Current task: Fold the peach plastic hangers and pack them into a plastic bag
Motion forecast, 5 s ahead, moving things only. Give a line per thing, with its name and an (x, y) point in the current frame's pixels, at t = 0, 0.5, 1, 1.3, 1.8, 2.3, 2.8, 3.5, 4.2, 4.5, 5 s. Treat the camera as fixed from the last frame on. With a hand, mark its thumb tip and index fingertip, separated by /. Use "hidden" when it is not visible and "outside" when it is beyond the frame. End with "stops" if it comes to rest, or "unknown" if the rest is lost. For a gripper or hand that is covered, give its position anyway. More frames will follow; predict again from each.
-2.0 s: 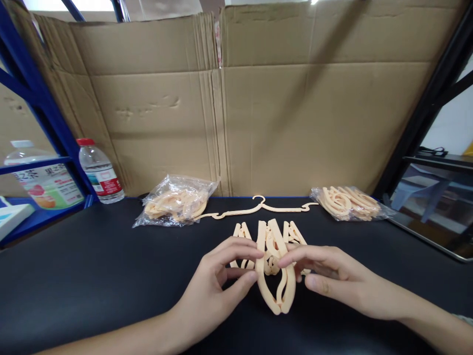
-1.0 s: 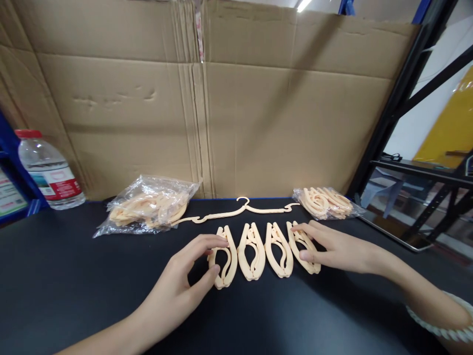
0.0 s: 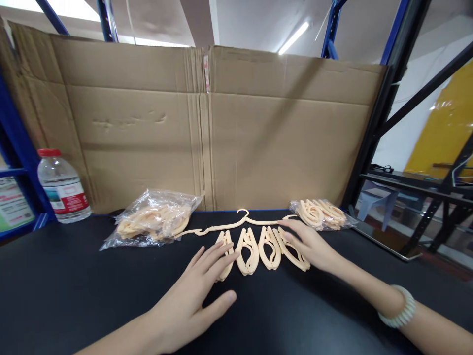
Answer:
peach folding hanger: (245, 219) (245, 220) (256, 199) (262, 201) (248, 221) (249, 226) (248, 227) (261, 287) (249, 283) stops
left hand: (231, 292)/(242, 256) (223, 272)/(232, 256) (216, 254)/(221, 246) (204, 241)/(200, 226) (218, 251)/(216, 233) (216, 250)/(215, 241) (217, 251)/(216, 243) (230, 266)/(224, 252) (233, 266)/(229, 248) (239, 277)/(239, 264) (239, 274)/(237, 262)
right hand: (285, 233)/(276, 223) (275, 222)/(272, 223) (293, 207)/(292, 207) (299, 220)/(300, 222) (292, 237)/(287, 236) (307, 226)/(296, 223) (296, 228)/(290, 212) (288, 237)/(291, 232) (277, 294)/(253, 272) (275, 303)/(250, 275) (278, 306)/(251, 279)

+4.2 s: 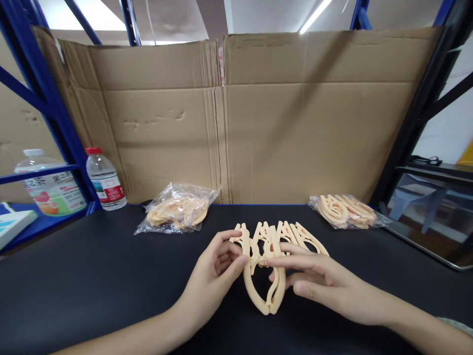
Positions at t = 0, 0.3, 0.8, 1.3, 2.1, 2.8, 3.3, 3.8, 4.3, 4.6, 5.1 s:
peach folding hanger: (310, 241) (310, 241) (310, 241) (310, 241) (310, 245) (284, 214) stops
peach folding hanger: (265, 273) (265, 272) (264, 273) (323, 229) (329, 241) (304, 217) stops
peach folding hanger: (238, 240) (238, 240) (238, 240) (238, 240) (239, 240) (231, 214) stops
peach folding hanger: (260, 239) (260, 239) (260, 239) (260, 239) (261, 243) (248, 213) stops
peach folding hanger: (285, 238) (285, 238) (285, 238) (285, 238) (285, 238) (266, 214) stops
clear plastic bag: (183, 199) (183, 199) (183, 199) (183, 199) (183, 199) (183, 199) (180, 201) (254, 235) (275, 259) (270, 263) (266, 256)
left hand: (248, 255)/(245, 239) (255, 266)/(255, 254) (255, 263)/(252, 252) (246, 262)/(252, 249) (246, 285)/(259, 257) (256, 234)/(253, 216) (204, 218)/(202, 202) (238, 261)/(249, 267) (234, 237)/(237, 239) (236, 239)/(231, 222) (235, 229)/(234, 223)
right hand: (294, 287)/(268, 263) (293, 296)/(266, 266) (295, 299)/(267, 269) (320, 217)/(312, 221) (318, 264)/(307, 230) (270, 233)/(268, 216) (280, 234)/(274, 223) (304, 205)/(296, 207) (288, 220)/(291, 236) (282, 225)/(285, 236) (287, 221)/(290, 232)

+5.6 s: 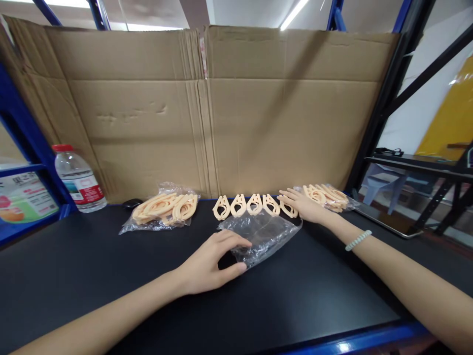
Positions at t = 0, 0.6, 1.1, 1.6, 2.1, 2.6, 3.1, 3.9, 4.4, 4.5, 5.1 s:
peach folding hanger: (271, 205) (271, 205) (271, 205) (271, 205) (271, 205) (271, 205) (271, 206) (306, 221) (290, 339) (276, 327) (240, 296)
peach folding hanger: (287, 206) (298, 225) (313, 229) hidden (268, 273) (273, 245) (277, 265) stops
clear plastic bag: (259, 237) (259, 247) (264, 257) (263, 258) (262, 254) (260, 264) (268, 268) (263, 284) (255, 279) (252, 277) (247, 286)
left hand: (242, 266)/(253, 248) (218, 281)/(265, 264) (246, 294)/(265, 283) (249, 298)/(268, 273) (248, 300)/(268, 258) (249, 301)/(270, 269) (253, 297)/(266, 283) (249, 331)/(255, 313) (246, 332)/(250, 303) (245, 334)/(250, 299) (236, 339)/(237, 291)
right hand: (299, 207)/(278, 200) (317, 230)/(302, 225) (329, 219)/(326, 227) (309, 331)/(285, 316) (274, 293)/(260, 274) (280, 257)/(275, 247) (279, 203)/(265, 200) (331, 217)/(320, 215) outside outside (253, 351)/(237, 319)

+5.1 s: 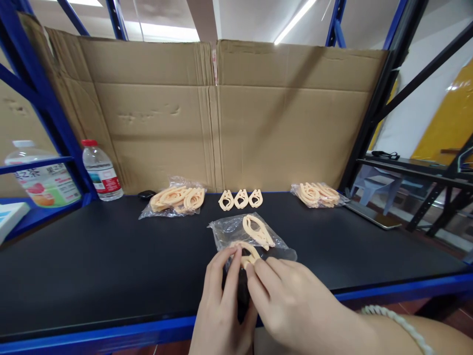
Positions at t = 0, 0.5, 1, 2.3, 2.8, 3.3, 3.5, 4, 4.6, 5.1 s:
peach folding hanger: (246, 254) (231, 234) (231, 237) (231, 237) (231, 237) (231, 237) (231, 237) (231, 237) hidden hidden
peach folding hanger: (241, 199) (241, 199) (241, 199) (241, 199) (241, 199) (248, 201) (259, 206) (301, 252) (228, 234) (226, 235)
peach folding hanger: (256, 198) (256, 198) (255, 199) (255, 231) (251, 229) stops
clear plastic bag: (251, 248) (246, 248) (249, 255) (244, 255) (249, 254) (249, 255) (247, 255) (247, 256) (241, 249) (244, 253)
left hand: (242, 287)/(244, 251) (241, 286)/(243, 251) (229, 291)/(243, 266) (226, 291)/(239, 248) (226, 292)/(241, 251) (224, 291)/(237, 254) (223, 287)/(231, 252) (227, 288)/(231, 251) (223, 288)/(231, 251) (221, 287)/(229, 251)
right hand: (255, 285)/(244, 269) (254, 273)/(239, 263) (269, 201)/(253, 194) (263, 253)/(264, 260) (251, 229)/(258, 223) (255, 203)/(243, 197) (271, 209)/(266, 207) (321, 258)/(312, 256) (239, 264)/(231, 255) (238, 192)/(220, 189)

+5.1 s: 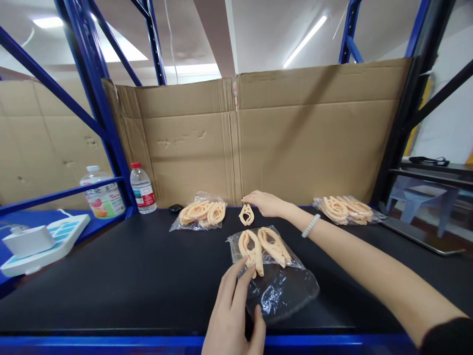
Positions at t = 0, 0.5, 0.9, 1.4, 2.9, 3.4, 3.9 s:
peach folding hanger: (246, 214) (259, 216) (318, 237) (271, 252) hidden hidden hidden
peach folding hanger: (251, 250) (251, 250) (251, 250) (251, 250) (265, 298) (264, 299) hidden
clear plastic bag: (271, 271) (271, 273) (273, 272) (266, 269) (281, 300) (279, 300) (345, 284)
left hand: (250, 305)/(256, 268) (250, 306)/(258, 270) (252, 304)/(259, 265) (251, 303)/(259, 260) (242, 322)/(255, 319) unknown
right hand: (260, 206)/(243, 203) (273, 219)/(268, 218) (336, 236)/(333, 229) (271, 271)/(271, 272) (330, 296)/(332, 295) (340, 327)/(328, 319) (420, 272)/(404, 277)

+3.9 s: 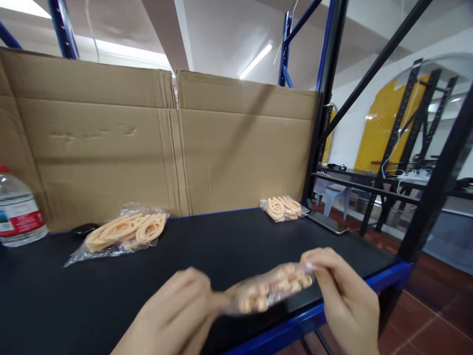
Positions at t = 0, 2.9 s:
clear plastic bag: (268, 289) (283, 206)

